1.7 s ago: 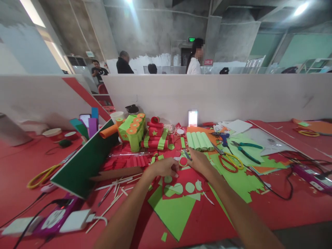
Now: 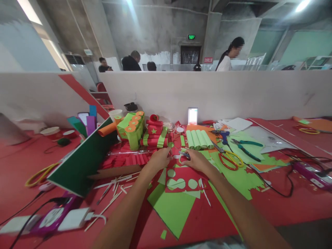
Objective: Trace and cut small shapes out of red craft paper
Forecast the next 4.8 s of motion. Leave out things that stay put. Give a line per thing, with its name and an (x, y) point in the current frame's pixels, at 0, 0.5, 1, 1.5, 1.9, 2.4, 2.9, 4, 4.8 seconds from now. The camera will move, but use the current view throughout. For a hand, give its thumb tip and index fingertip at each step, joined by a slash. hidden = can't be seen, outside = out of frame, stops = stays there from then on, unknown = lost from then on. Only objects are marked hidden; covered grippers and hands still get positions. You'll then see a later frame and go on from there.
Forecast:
dark gray craft knife: (186, 156) (186, 156) (187, 155) (191, 151) (194, 148) (183, 164) (184, 162) (201, 154) (200, 162)
left hand: (172, 159)/(172, 157) (175, 175)/(179, 168) (176, 173)/(178, 169) (178, 172)/(179, 168) (173, 170)/(175, 167) (173, 175)/(176, 170) (178, 175)/(177, 169) (178, 175)/(177, 169) (173, 179)/(184, 176)
right hand: (182, 163)/(184, 157) (183, 163)/(185, 156) (184, 162)/(184, 154) (187, 157)/(191, 157) (189, 155)/(192, 153) (182, 178)/(184, 170) (180, 171)/(184, 167) (197, 158)/(199, 155) (196, 153)/(189, 154)

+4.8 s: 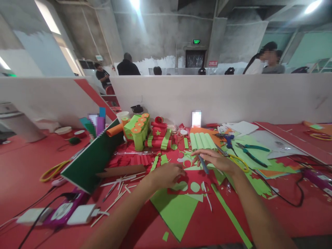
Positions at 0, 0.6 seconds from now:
dark gray craft knife: (203, 165) (196, 158)
right hand: (200, 155)/(192, 156) (189, 165)/(188, 167)

